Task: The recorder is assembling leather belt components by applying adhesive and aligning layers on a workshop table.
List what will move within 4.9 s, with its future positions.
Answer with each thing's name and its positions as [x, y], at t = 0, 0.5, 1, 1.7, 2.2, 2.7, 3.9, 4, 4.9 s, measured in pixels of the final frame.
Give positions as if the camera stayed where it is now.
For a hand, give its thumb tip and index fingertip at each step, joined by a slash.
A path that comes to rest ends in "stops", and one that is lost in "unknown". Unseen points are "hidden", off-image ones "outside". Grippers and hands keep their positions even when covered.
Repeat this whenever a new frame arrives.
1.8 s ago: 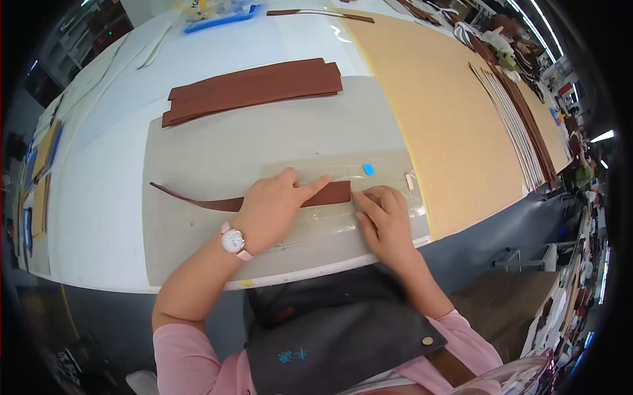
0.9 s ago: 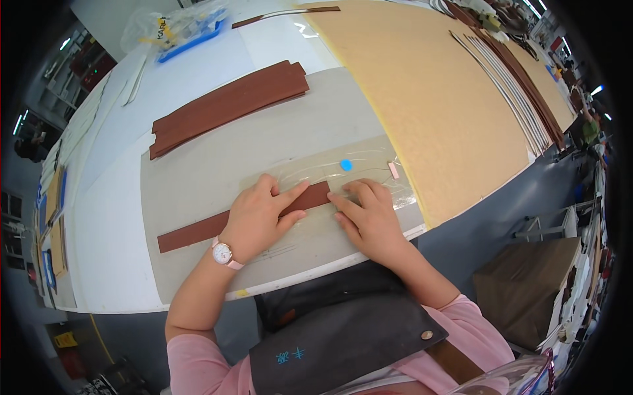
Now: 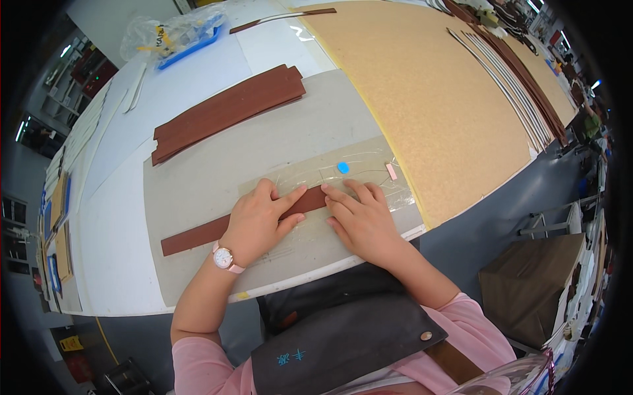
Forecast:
plain brown leather strip: [241, 222] [239, 221] [235, 222] [231, 227] [228, 228] [229, 228] [229, 227] [234, 222] [216, 107]
small blue marking chalk: [343, 168] [343, 168] [343, 168] [312, 187] [276, 203] hidden [362, 152] [365, 155] [361, 159]
left hand: [297, 221]/[303, 190] [265, 230]/[272, 211] [262, 231]/[266, 222] [267, 233]/[269, 226] [266, 239]/[274, 223] [267, 237]/[273, 223] [259, 231]/[267, 214] [254, 227]/[256, 209] [229, 125]/[214, 102]
right hand: [332, 221]/[330, 202] [336, 218]/[332, 202] [340, 214]/[335, 198] [316, 187]/[319, 179] [281, 198]/[284, 196] [281, 195]/[285, 193] [366, 151]/[363, 146] [370, 152]/[368, 141] [328, 163]/[335, 126]

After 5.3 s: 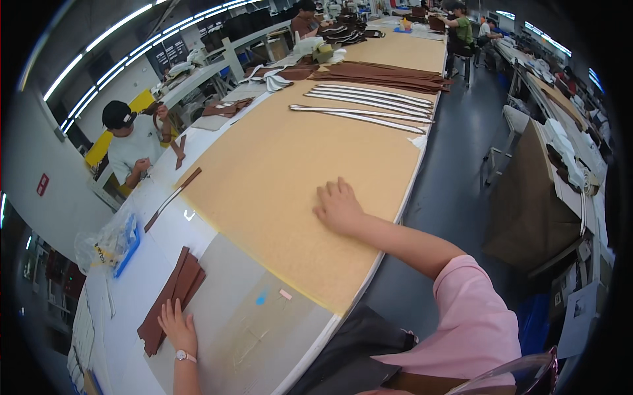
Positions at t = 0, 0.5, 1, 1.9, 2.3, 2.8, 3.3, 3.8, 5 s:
plain brown leather strip: [170, 293] [170, 293] [170, 293] [170, 293] [170, 293] [170, 293] [165, 278] [166, 276] [164, 254]
stack of brown leather strips: [174, 300] [174, 300] [174, 300] [174, 300] [174, 300] [174, 300] [167, 286] [172, 283] [168, 254]
pointed brown strap with white lining: [358, 118] [361, 119] [352, 120] [288, 196] [283, 200] [281, 202] [277, 202] [258, 196] [267, 227]
pointed brown strap with white lining: [362, 112] [362, 112] [362, 112] [362, 112] [362, 112] [362, 112] [362, 112] [362, 112] [346, 128]
left hand: [189, 317]/[175, 300] [184, 311]/[163, 301] [184, 314]/[166, 303] [185, 313]/[169, 303] [187, 313]/[162, 302] [184, 295]/[161, 284] [184, 293]/[161, 279] [178, 299]/[164, 283] [263, 243]/[248, 213]
right hand: [317, 209]/[318, 188] [347, 134]/[356, 124] [345, 132]/[356, 126] [302, 213]/[302, 201] [305, 206]/[296, 199] [322, 216]/[306, 197] [325, 212]/[309, 198] [299, 198]/[288, 199] [348, 139]/[357, 137]

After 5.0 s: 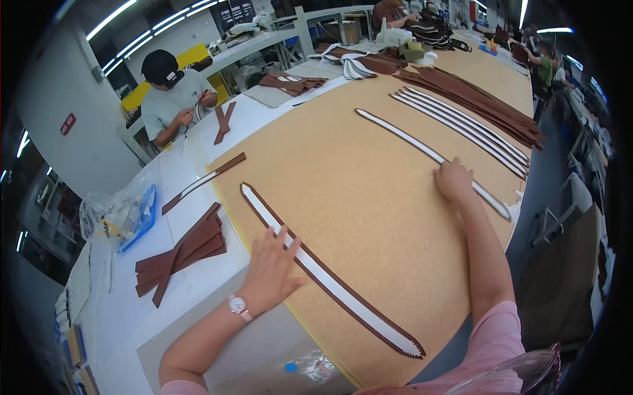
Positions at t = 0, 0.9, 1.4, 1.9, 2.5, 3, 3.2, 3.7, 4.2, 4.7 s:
pointed brown strap with white lining: [437, 157] [334, 226] [336, 253] [334, 260] [332, 269] [332, 268] [332, 267] [334, 263] [333, 260] [332, 258]
pointed brown strap with white lining: [461, 130] [461, 130] [461, 130] [461, 130] [461, 130] [452, 136] [432, 145] [368, 212] [369, 213] [343, 240]
pointed brown strap with white lining: [465, 127] [465, 127] [465, 127] [465, 127] [465, 127] [457, 131] [440, 136] [400, 183] [401, 190] [355, 221]
left hand: [305, 282]/[296, 239] [342, 249]/[325, 213] [340, 245]/[322, 213] unknown
right hand: [436, 172]/[444, 171] [370, 268]/[347, 248] [370, 285]/[355, 273] [407, 174]/[407, 162] [477, 149]/[486, 136] [462, 150]/[474, 144] [433, 165]/[444, 158] [393, 253]/[392, 237] [392, 190]/[388, 168] [372, 241]/[352, 222]

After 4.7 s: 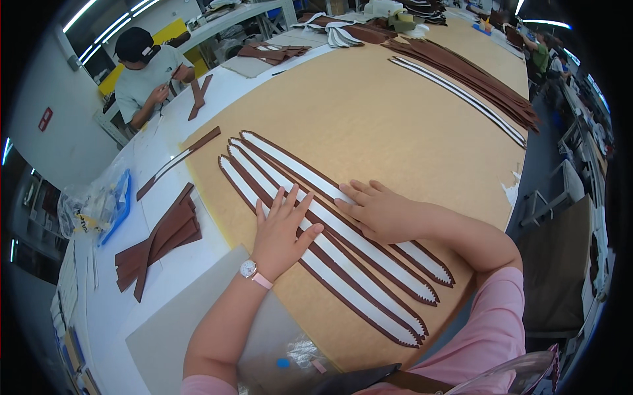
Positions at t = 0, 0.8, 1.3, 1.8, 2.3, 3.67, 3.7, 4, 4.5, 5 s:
pointed brown strap with white lining: [306, 259] [306, 259] [306, 260] [307, 269] [302, 267] [315, 225] [315, 225] [320, 250] outside outside
pointed brown strap with white lining: [319, 240] [319, 242] [320, 242] [332, 253] [325, 251] [336, 240] stops
pointed brown strap with white lining: [331, 221] [333, 210] [335, 226] [354, 229] stops
pointed brown strap with white lining: [344, 200] [350, 197] [352, 215] [374, 216] stops
pointed brown strap with white lining: [462, 96] [462, 96] [462, 96] [462, 100] [446, 99] [386, 183] stops
pointed brown strap with white lining: [465, 93] [465, 93] [465, 93] [465, 96] [450, 95] [393, 175] stops
left hand: [320, 227]/[308, 194] [320, 232]/[309, 195] [330, 240]/[326, 203] [315, 234]/[309, 207] [312, 230]/[308, 207] [304, 208]/[295, 208] [302, 209]/[296, 212] [310, 227]/[300, 237] unknown
right hand: [362, 221]/[340, 200] [356, 222]/[334, 201] [357, 218]/[341, 197] [485, 127]/[496, 117] [463, 126]/[472, 120] [358, 341]/[366, 316] [357, 341]/[364, 316] [361, 347]/[365, 325] outside outside

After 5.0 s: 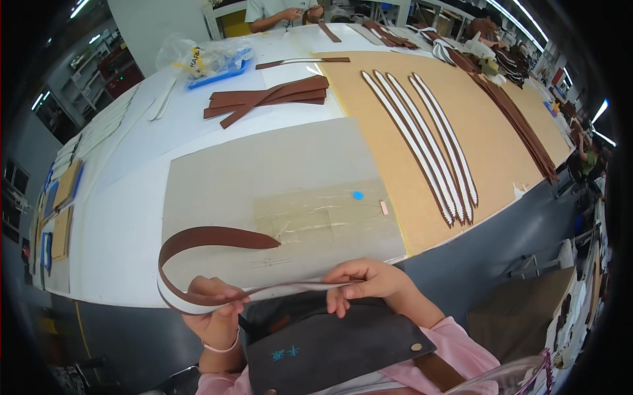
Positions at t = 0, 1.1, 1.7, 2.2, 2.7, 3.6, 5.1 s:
pointed brown strap with white lining: [166, 286] [252, 257] [251, 260] [260, 253] [257, 240] [267, 235] [263, 235]
left hand: [227, 315]/[219, 283] [189, 256]/[182, 244] [174, 267]/[176, 256] [173, 257]/[179, 254] [187, 252]/[188, 254] [186, 254]/[190, 254] [313, 238]/[321, 228]
right hand: [347, 290]/[319, 287] [384, 210]/[387, 212] [376, 215]/[383, 210] [368, 233]/[376, 216] [367, 233]/[377, 214] [369, 232]/[376, 214] [372, 229]/[378, 211]

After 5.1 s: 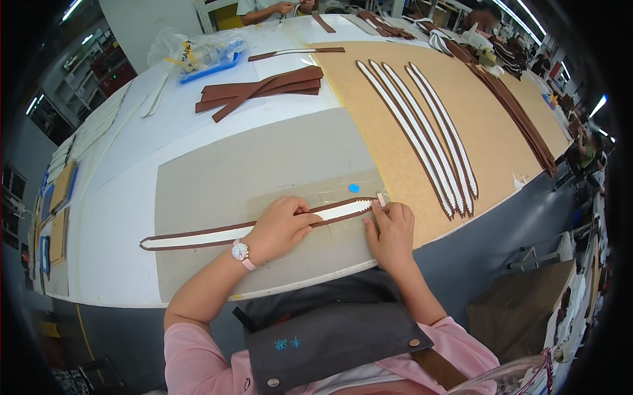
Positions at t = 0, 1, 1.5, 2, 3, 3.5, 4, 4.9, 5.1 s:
left hand: [308, 231]/[316, 221] [304, 228]/[319, 219] [302, 226]/[321, 218] [304, 225]/[322, 219] [303, 226]/[321, 220] [299, 228]/[322, 219] [298, 231]/[320, 223] [298, 233]/[307, 209] [303, 234]/[316, 215]
right hand: [369, 221]/[375, 203] [367, 221]/[375, 204] [368, 221]/[375, 203] [366, 222]/[375, 205] [357, 233]/[362, 215] [339, 222]/[337, 209] [330, 222]/[327, 209] [326, 217]/[329, 218] [328, 219]/[328, 218]

